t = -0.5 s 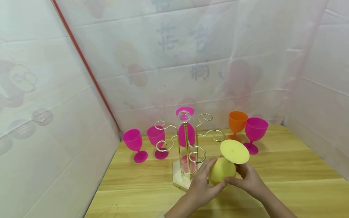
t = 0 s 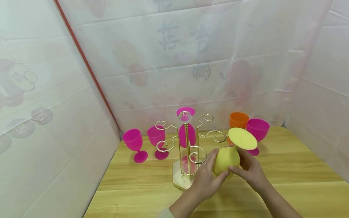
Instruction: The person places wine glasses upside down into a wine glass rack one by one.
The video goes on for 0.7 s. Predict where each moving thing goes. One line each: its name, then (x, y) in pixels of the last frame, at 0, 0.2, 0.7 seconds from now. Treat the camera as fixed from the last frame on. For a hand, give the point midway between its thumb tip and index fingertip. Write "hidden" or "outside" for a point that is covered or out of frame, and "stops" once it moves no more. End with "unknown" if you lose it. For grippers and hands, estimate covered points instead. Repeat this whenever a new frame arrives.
yellow plastic wine glass: hidden (229, 150) (220, 141)

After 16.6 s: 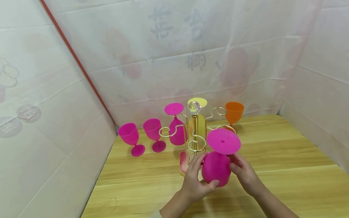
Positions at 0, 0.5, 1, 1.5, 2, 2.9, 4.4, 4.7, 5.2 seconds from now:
large pink plastic wine glass: (218, 162) (220, 162) (221, 162) (226, 162) (240, 153) (232, 135) (223, 135) stops
left hand: (216, 168) (216, 169) (222, 171) (227, 169) (225, 165) (201, 153) stops
right hand: (229, 155) (228, 160) (229, 160) (232, 162) (247, 153) (238, 135) (227, 133) stops

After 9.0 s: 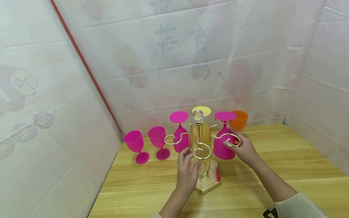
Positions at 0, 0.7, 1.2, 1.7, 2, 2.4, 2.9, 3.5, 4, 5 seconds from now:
left hand: (202, 161) (202, 161) (202, 161) (202, 161) (202, 161) (202, 161) (202, 161) (202, 161) (200, 159) (191, 136)

